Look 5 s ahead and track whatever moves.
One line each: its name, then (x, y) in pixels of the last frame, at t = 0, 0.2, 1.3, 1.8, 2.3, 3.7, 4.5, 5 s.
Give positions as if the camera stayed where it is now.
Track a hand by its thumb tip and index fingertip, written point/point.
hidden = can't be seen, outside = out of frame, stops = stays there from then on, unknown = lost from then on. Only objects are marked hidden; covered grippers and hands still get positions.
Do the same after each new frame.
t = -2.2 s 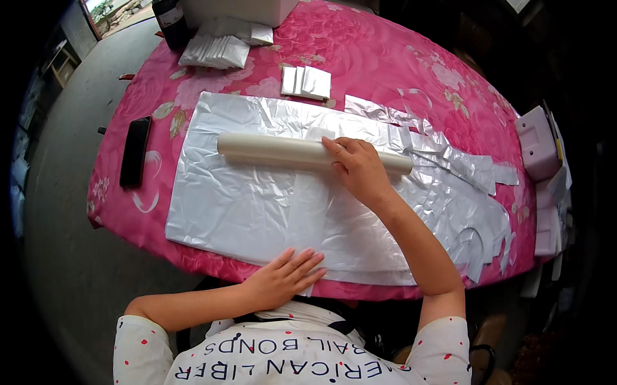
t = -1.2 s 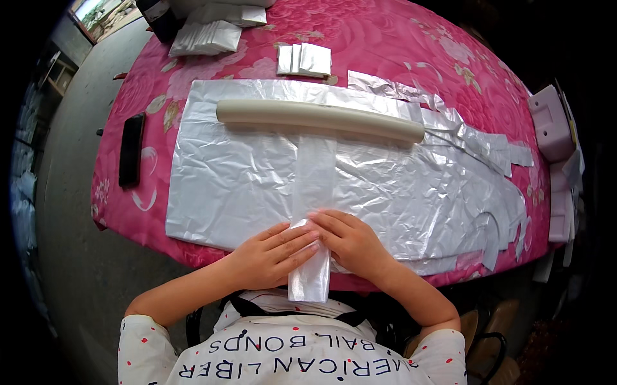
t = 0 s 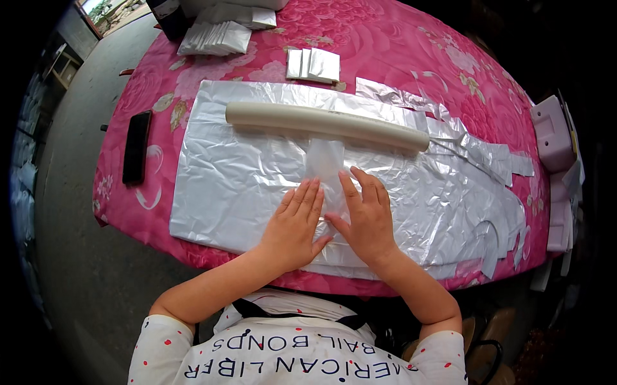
off-white plastic pipe: (329, 121) (329, 121) (329, 121) (329, 121) (329, 121) (329, 121) (329, 121) (349, 170)
thin white plastic apron: (326, 185) (326, 183) (326, 196) (325, 184) (329, 184) (229, 290) (338, 67) (342, 68)
left hand: (327, 237)/(319, 191) (313, 228)/(320, 187) (304, 218)/(314, 192) (311, 202)/(289, 159) (345, 222)/(328, 163) (241, 292)/(242, 288) (241, 280)/(237, 259) (322, 260)/(330, 216)
right hand: (335, 213)/(339, 180) (334, 213)/(325, 184) (342, 215)/(336, 207) (335, 187)/(343, 204) (336, 188)/(343, 203) (239, 286)/(230, 272) (339, 78)/(357, 71) (387, 224)/(392, 193)

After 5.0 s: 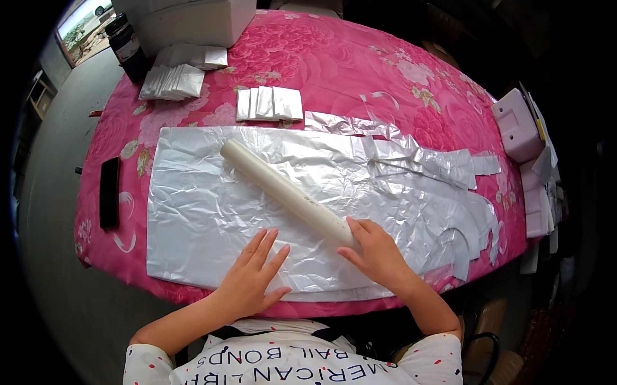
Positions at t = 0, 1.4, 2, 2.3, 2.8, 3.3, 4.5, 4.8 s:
off-white plastic pipe: (301, 203) (367, 229) (357, 228) (358, 231) (352, 233) (353, 234) (359, 240) (352, 239)
thin white plastic apron: (328, 200) (340, 212) (325, 213) (332, 213) (332, 213) (325, 201) (307, 212) (316, 222)
left hand: (286, 288)/(286, 249) (383, 275)/(383, 244) (173, 220)/(176, 212) (284, 236)/(296, 212) (341, 255)/(342, 220) (338, 258)/(340, 222) (328, 245)/(339, 219) (304, 241)/(310, 213)
right hand: (344, 248)/(346, 219) (405, 262)/(409, 256) (348, 312)/(365, 300) (348, 314)/(358, 305) (353, 242)/(360, 256) (417, 128)/(411, 121) (350, 257)/(349, 234) (364, 281)/(362, 251)

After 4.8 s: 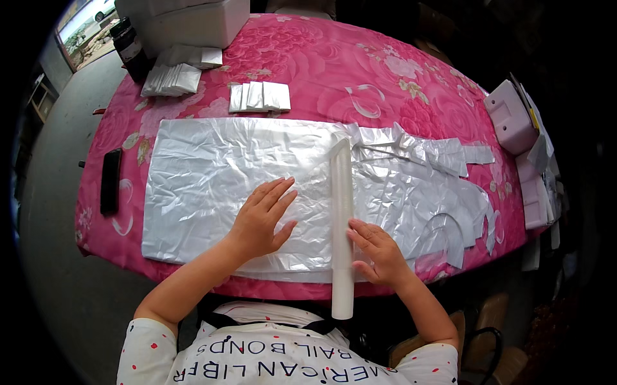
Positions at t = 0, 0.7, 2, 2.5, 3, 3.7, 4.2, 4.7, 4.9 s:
off-white plastic pipe: (342, 226) (230, 214) (201, 191) (195, 189) (199, 192) (240, 192) (230, 210) (240, 260) (240, 258)
thin white plastic apron: (299, 197) (205, 199) (177, 162) (183, 158) (179, 165) (232, 160) (229, 182) (252, 230) (246, 234)
left hand: (291, 221)/(295, 192) (154, 249)/(148, 226) (207, 282)/(204, 267) (209, 274)/(205, 260) (211, 276)/(213, 260) (184, 270)/(237, 280) (212, 260)/(223, 268) (221, 304)/(221, 304) (216, 301)/(218, 308)
right hand: (351, 262)/(349, 232) (233, 236)/(219, 210) (175, 184)/(189, 178) (202, 238)/(212, 234) (202, 248)/(213, 243) (197, 272)/(205, 244) (225, 264)/(238, 222) (226, 270)/(236, 251) (277, 183)/(285, 173)

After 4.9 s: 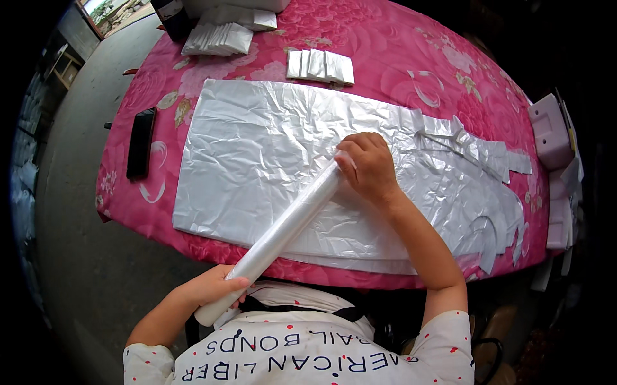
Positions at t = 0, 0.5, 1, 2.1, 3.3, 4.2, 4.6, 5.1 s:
off-white plastic pipe: (280, 236) (274, 237) (273, 250) (307, 201) (324, 189) (336, 112) stops
thin white plastic apron: (299, 214) (295, 212) (352, 181) (328, 171) (321, 174) (319, 196) (320, 201) (322, 176)
left hand: (251, 282)/(250, 287) (241, 278)/(249, 290) (232, 297)/(241, 297) (295, 281)/(314, 235) (308, 275)/(334, 257) (291, 280)/(311, 270) (292, 246)/(312, 220) (305, 207)/(306, 181)
right hand: (335, 161)/(344, 151) (341, 157)/(342, 165) (410, 128)/(409, 132) (368, 108)/(367, 108) (352, 201)/(340, 175) (335, 239)/(314, 218) (334, 232)/(321, 214) (334, 195)/(335, 200)

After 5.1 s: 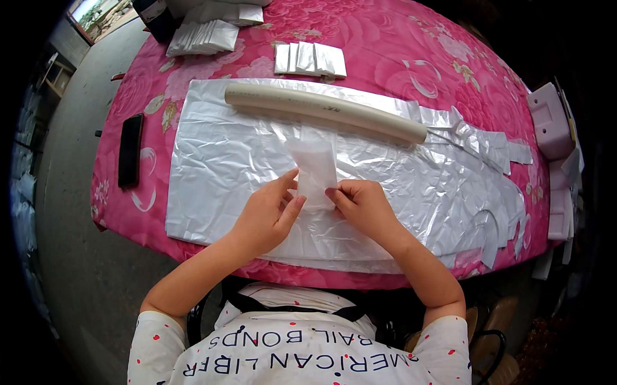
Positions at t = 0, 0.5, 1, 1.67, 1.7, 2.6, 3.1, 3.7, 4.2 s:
thin white plastic apron: (316, 175) (317, 166) (317, 166) (316, 171) (316, 173) (315, 195) stops
left hand: (299, 209)/(300, 181) (330, 239)/(315, 186) (317, 225)/(315, 185) (308, 219)/(308, 211) (309, 224)/(308, 214) (302, 196)/(322, 162) (313, 196)/(327, 149) (294, 255)/(304, 236) (296, 258)/(301, 247)
right hand: (330, 195)/(330, 200) (326, 192)/(336, 198) (328, 204)/(318, 168) (341, 185)/(323, 170) (339, 189)/(323, 175) (313, 259)/(298, 235) unknown

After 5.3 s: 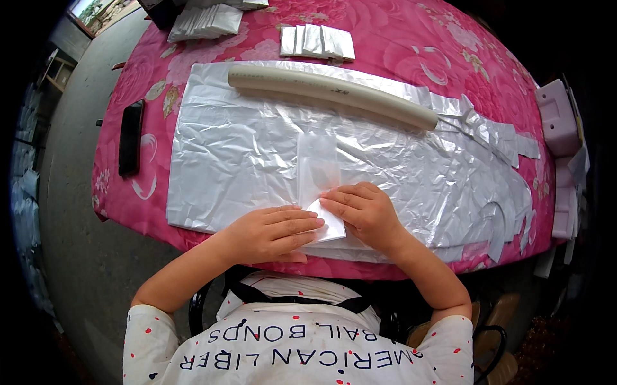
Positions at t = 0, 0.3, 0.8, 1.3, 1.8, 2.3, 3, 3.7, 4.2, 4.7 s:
off-white plastic pipe: (335, 90) (335, 90) (335, 90) (335, 90) (335, 90) (335, 90) (335, 90) (335, 90) (373, 159) (405, 185)
thin white plastic apron: (319, 191) (319, 193) (321, 174) (323, 167) (329, 167) (313, 168) (228, 274) (353, 48) (347, 47) (347, 47)
left hand: (302, 245)/(313, 233) (298, 232)/(314, 211) (300, 199)/(300, 166) (314, 181)/(309, 135) (345, 210)/(321, 142) (297, 201)/(275, 154) (236, 280)/(235, 271) (245, 270)/(249, 251) (312, 247)/(321, 208) (395, 239)/(405, 187)
right hand: (339, 215)/(327, 202) (339, 222)/(326, 208) (340, 193)/(339, 189) (334, 169)/(339, 184) (332, 186)/(345, 190) (320, 178)/(325, 152) (239, 267)/(236, 255) (350, 58)/(366, 55) (397, 214)/(399, 185) (484, 197)/(489, 183)

